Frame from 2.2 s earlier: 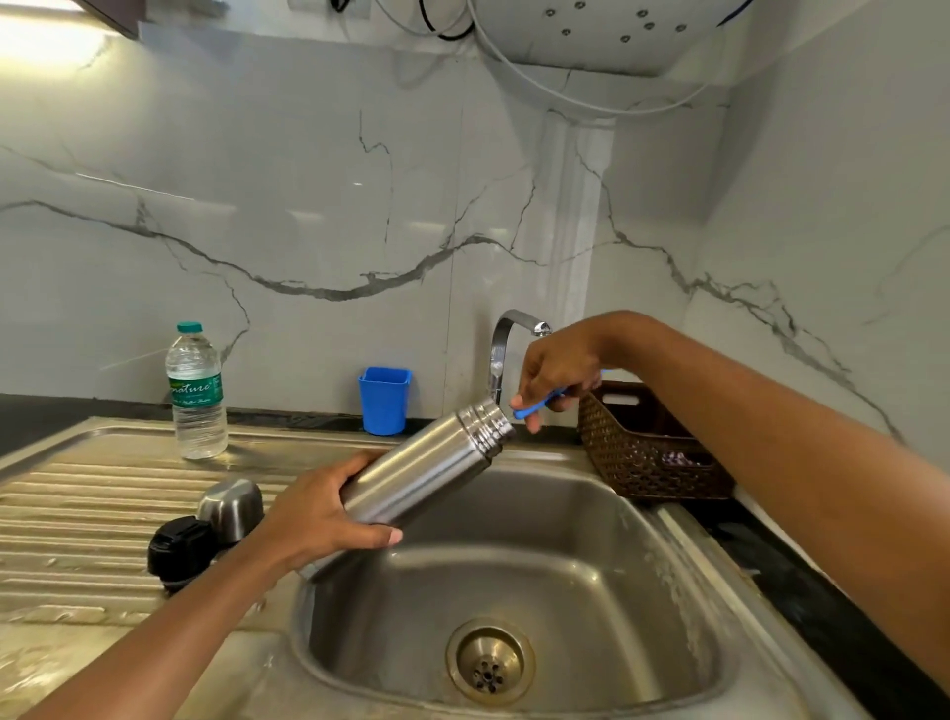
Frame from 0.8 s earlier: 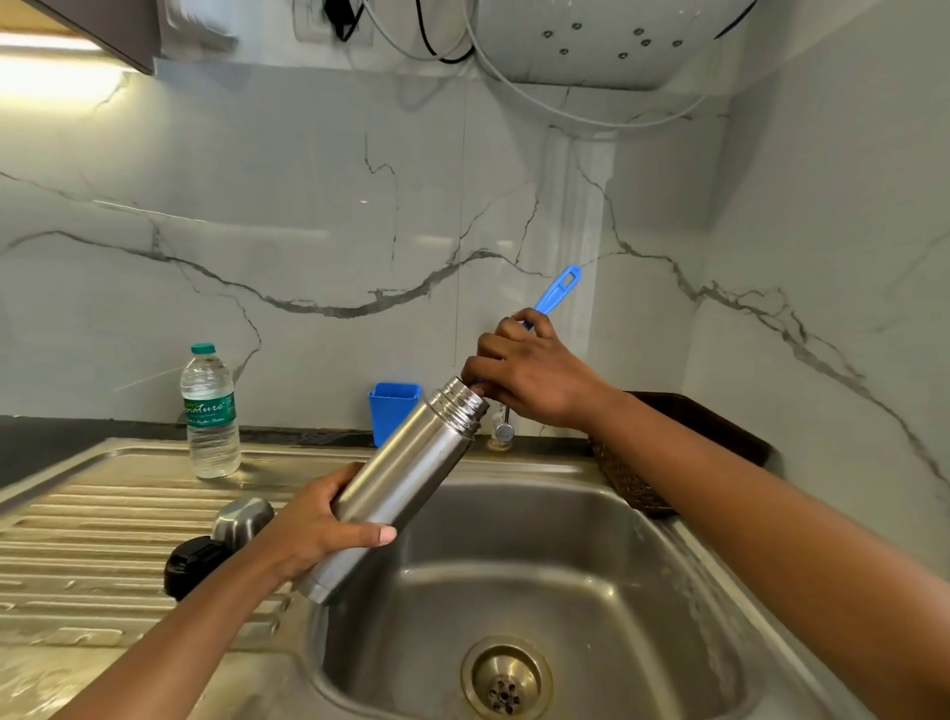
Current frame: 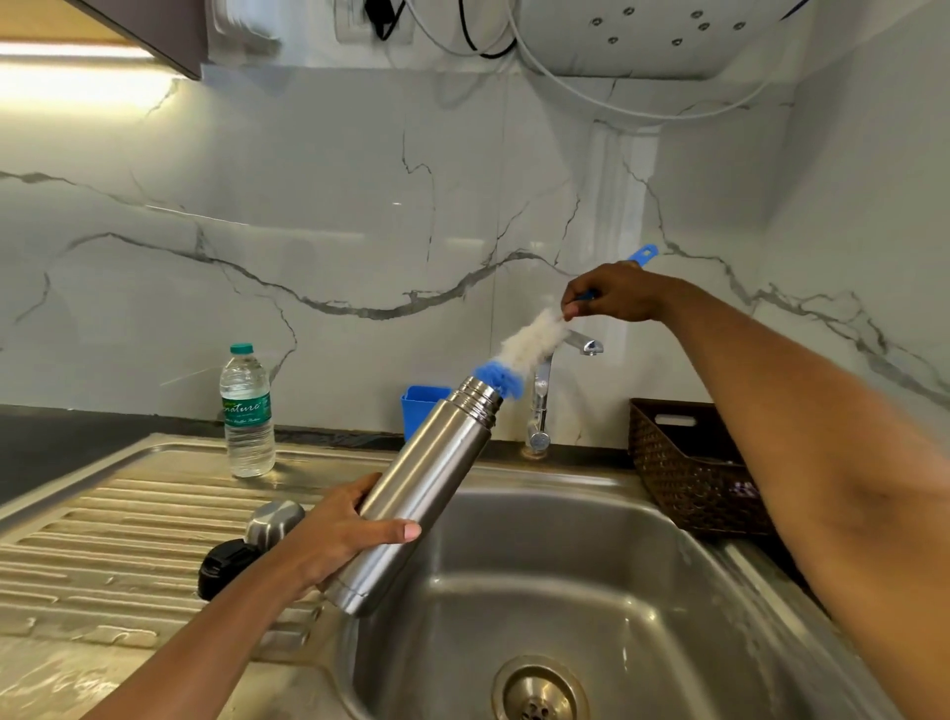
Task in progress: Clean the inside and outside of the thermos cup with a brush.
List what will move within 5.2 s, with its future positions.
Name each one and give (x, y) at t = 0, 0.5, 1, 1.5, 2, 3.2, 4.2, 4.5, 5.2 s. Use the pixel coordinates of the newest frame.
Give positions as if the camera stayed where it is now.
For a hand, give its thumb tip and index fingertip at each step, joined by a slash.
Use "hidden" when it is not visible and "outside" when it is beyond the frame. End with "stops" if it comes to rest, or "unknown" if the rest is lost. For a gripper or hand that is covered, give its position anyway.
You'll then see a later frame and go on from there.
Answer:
stainless steel thermos flask: (417, 490) (411, 492) (403, 499) (382, 459) (344, 438) (388, 472) (425, 497) (418, 494) (414, 503)
blue and white bottle brush: (540, 334) (550, 321) (609, 295) (548, 305) (476, 335) (561, 341) (608, 440) (602, 447) (577, 439)
left hand: (417, 543)/(409, 480) (414, 546)/(406, 484) (410, 560)/(402, 487) (397, 519)/(385, 464) (359, 470)/(354, 442) (412, 489)/(397, 481) (448, 535)/(433, 495) (435, 521)/(428, 502) (432, 519)/(437, 515)
right hand: (566, 309)/(565, 314) (576, 298)/(574, 304) (643, 283)/(641, 292) (581, 288)/(596, 290) (517, 313)/(515, 312) (612, 353)/(603, 355) (658, 468)/(641, 444) (651, 474)/(635, 451) (619, 468)/(605, 447)

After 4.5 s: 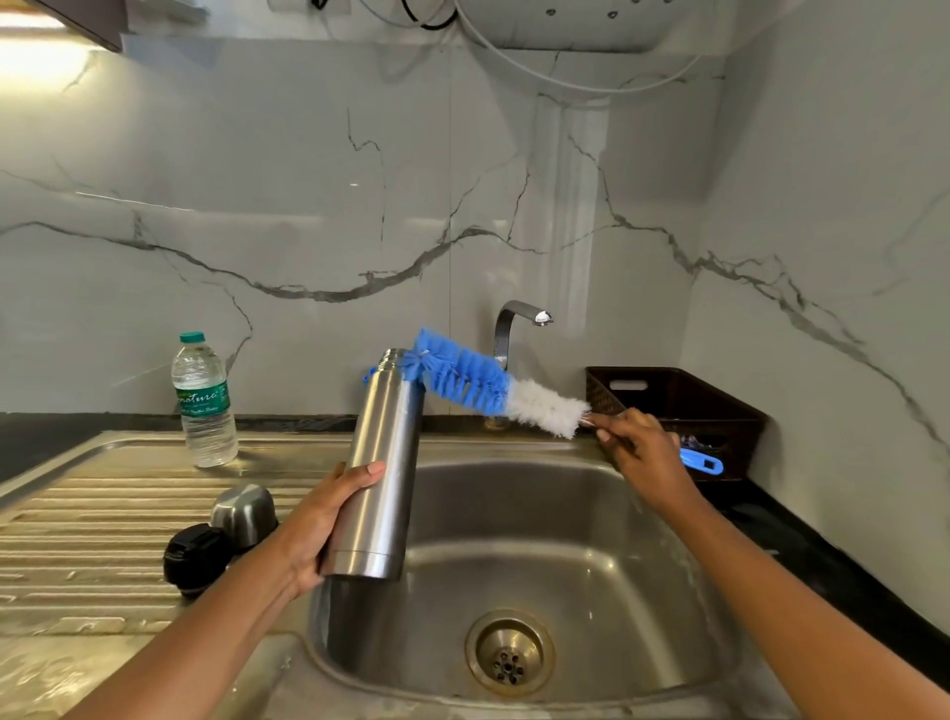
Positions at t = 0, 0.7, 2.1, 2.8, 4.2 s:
blue and white bottle brush: (555, 411) (531, 405) (556, 413) (552, 417) (518, 416)
left hand: (393, 486)/(391, 473) (389, 483)/(400, 485) (377, 464)/(412, 473) (373, 469)/(415, 477) (378, 466)/(420, 477)
right hand: (600, 432)/(586, 413) (571, 429)/(558, 410) (597, 440)/(586, 417) (591, 442)/(580, 421) (561, 442)/(546, 422)

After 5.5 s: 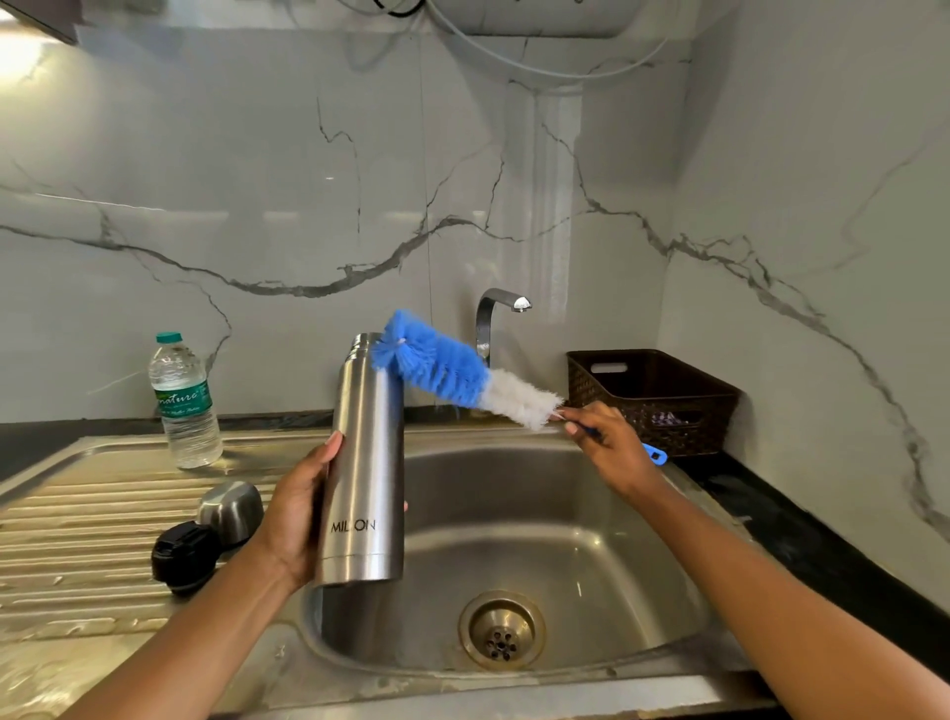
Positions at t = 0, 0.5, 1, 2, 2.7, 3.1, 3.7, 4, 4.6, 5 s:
stainless steel thermos flask: (365, 457) (364, 468) (358, 468) (359, 466) (361, 468) (304, 452) (316, 457) (322, 460) (331, 463) (340, 464)
blue and white bottle brush: (525, 401) (514, 402) (486, 400) (499, 406) (529, 404) (463, 348) (389, 326) (399, 307) (500, 367) (467, 386)
left hand: (354, 447)/(397, 452) (362, 445)/(408, 465) (338, 449)/(408, 460) (353, 438)/(403, 463) (337, 433)/(396, 450) (285, 414)/(315, 419) (288, 424)/(317, 434) (298, 427)/(326, 440) (307, 429)/(341, 443) (313, 433)/(360, 441)
right hand: (567, 425)/(553, 403) (557, 424)/(543, 405) (527, 428)/(513, 410) (542, 433)/(529, 416) (569, 429)/(554, 411) (506, 348)/(500, 345) (409, 296)/(413, 293) (421, 269)/(423, 266) (540, 367)/(528, 366) (505, 395)/(496, 389)

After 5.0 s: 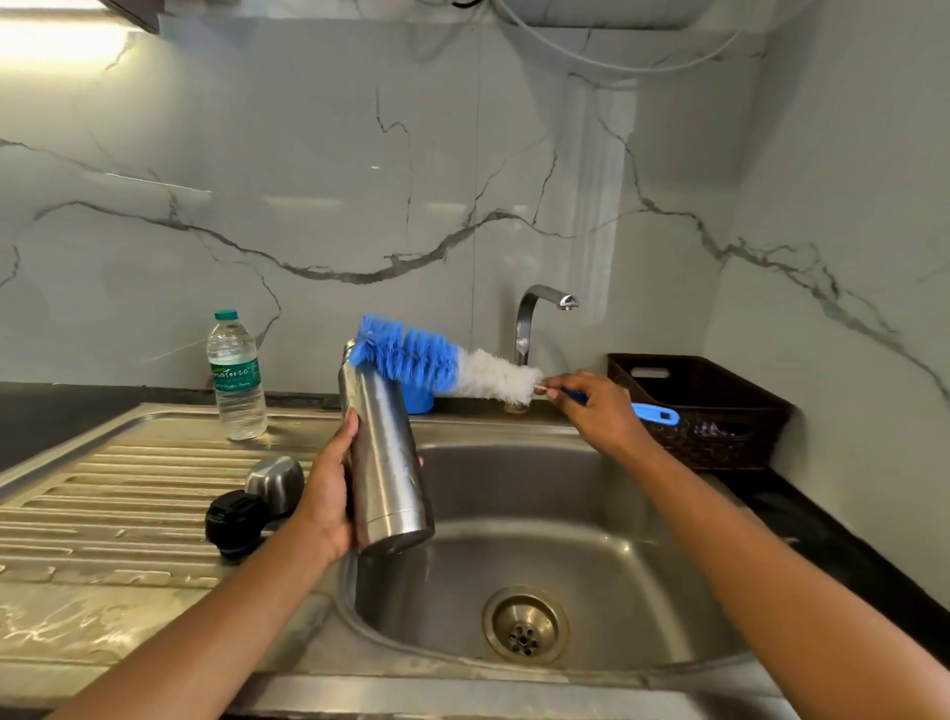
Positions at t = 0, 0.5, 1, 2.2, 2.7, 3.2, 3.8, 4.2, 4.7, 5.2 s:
blue and white bottle brush: (509, 380) (528, 398) (551, 451) (542, 449) (500, 377) (523, 404) (545, 452) (526, 415) (500, 385) (537, 437)
left hand: (360, 415)/(402, 426) (358, 410)/(399, 421) (334, 403)/(392, 412) (345, 400)/(392, 407) (338, 402)/(400, 413) (348, 406)/(395, 416) (342, 407)/(399, 415) (348, 406)/(388, 410) (338, 397)/(392, 412) (325, 400)/(390, 404)
right hand: (547, 392)/(537, 385) (566, 408)/(555, 398) (593, 456)/(574, 447) (586, 456)/(571, 450) (539, 394)/(526, 384) (565, 421)/(554, 420) (591, 465)/(573, 450) (558, 428)/(547, 421) (535, 407)/(523, 398) (580, 449)/(565, 439)

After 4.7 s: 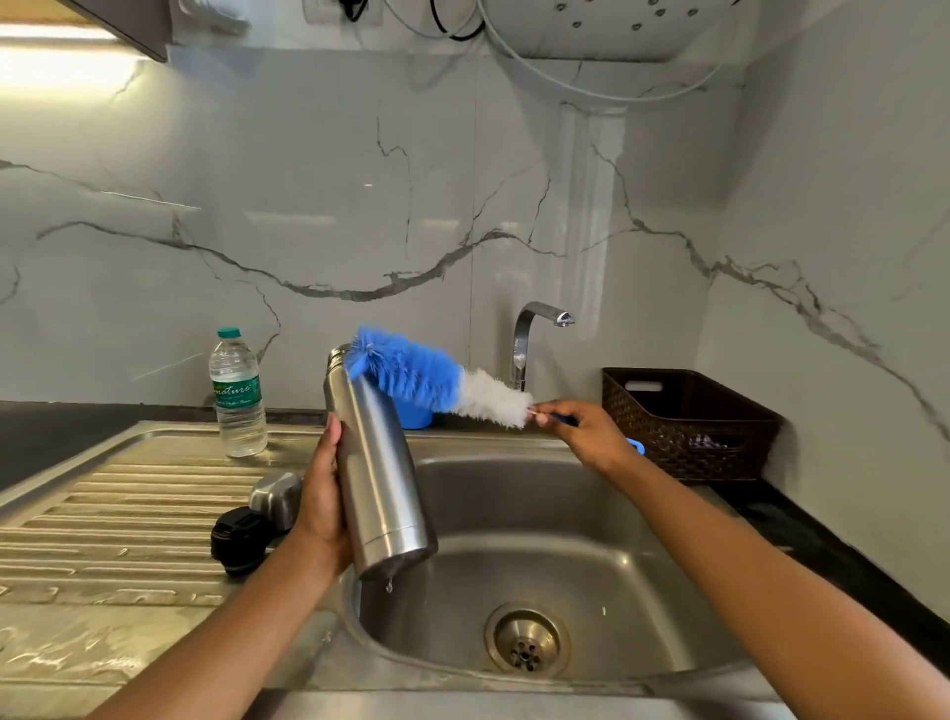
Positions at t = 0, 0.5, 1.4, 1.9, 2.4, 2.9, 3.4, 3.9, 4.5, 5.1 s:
stainless steel thermos flask: (377, 460) (376, 464) (354, 458) (382, 465) (362, 466) (355, 458) (360, 440) (365, 442) (365, 443) (356, 445)
blue and white bottle brush: (500, 401) (537, 451) (487, 418) (516, 425) (542, 476) (565, 493) (553, 525) (555, 533) (557, 531) (569, 524)
left hand: (345, 414)/(396, 428) (332, 417)/(394, 420) (309, 415)/(373, 411) (334, 417)/(395, 422) (319, 419)/(371, 421) (334, 419)/(359, 416) (372, 424)/(345, 395) (385, 433)/(343, 397) (388, 430)/(345, 400) (377, 429)/(333, 402)
right hand: (535, 422)/(523, 413) (579, 462)/(565, 453) (524, 445)/(511, 436) (551, 444)/(541, 438) (581, 490)/(566, 475) (606, 509)/(590, 499) (601, 523)/(592, 531) (601, 532)/(602, 552) (601, 529)/(603, 550) (614, 523)/(614, 545)

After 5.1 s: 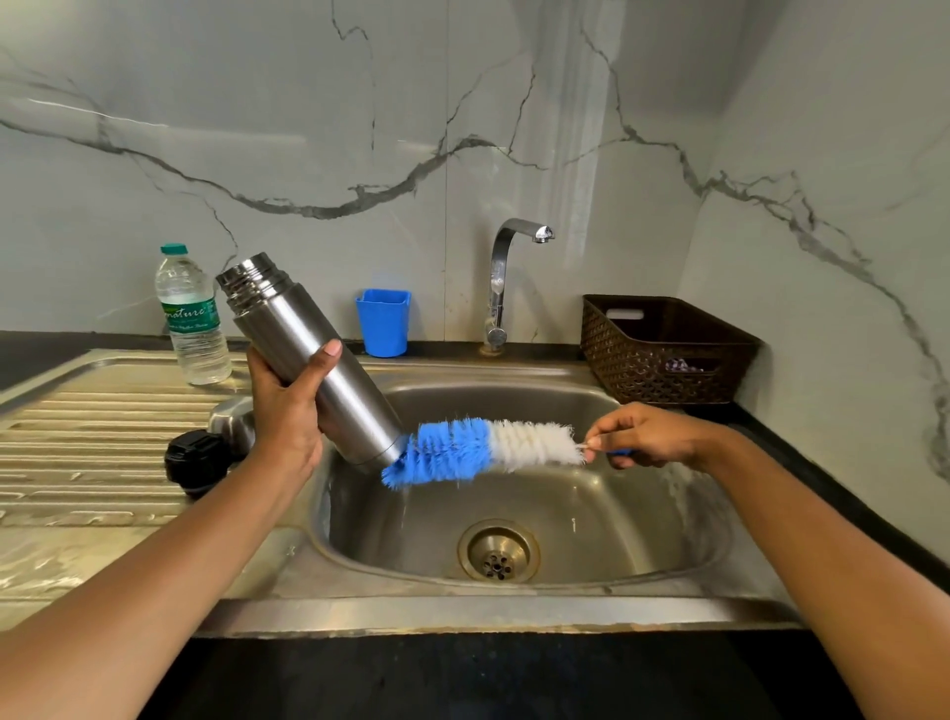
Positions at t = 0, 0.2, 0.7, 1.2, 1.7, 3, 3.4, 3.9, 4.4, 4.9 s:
stainless steel thermos flask: (315, 364) (318, 363) (311, 364) (329, 360) (359, 364) (408, 308) (407, 326) (398, 335) (146, 252) (51, 348)
blue and white bottle brush: (540, 444) (506, 466) (535, 447) (574, 441) (567, 395) (563, 387) (564, 387) (554, 386) (457, 352) (435, 374)
left hand: (337, 346)/(288, 318) (340, 349)/(291, 320) (338, 346)/(289, 319) (365, 351)/(308, 312) (401, 408)/(420, 316) (390, 340)/(463, 338) (381, 351)/(454, 352) (371, 361)/(443, 362) (89, 313)/(218, 305) (38, 371)/(134, 373)
right hand: (585, 442)/(584, 462) (553, 459)/(552, 479) (578, 443)/(579, 464) (624, 446)/(621, 466) (611, 426)/(594, 438) (600, 420)/(584, 429) (599, 419)/(587, 427) (594, 419)/(578, 429) (487, 394)/(471, 401) (465, 407)/(454, 412)

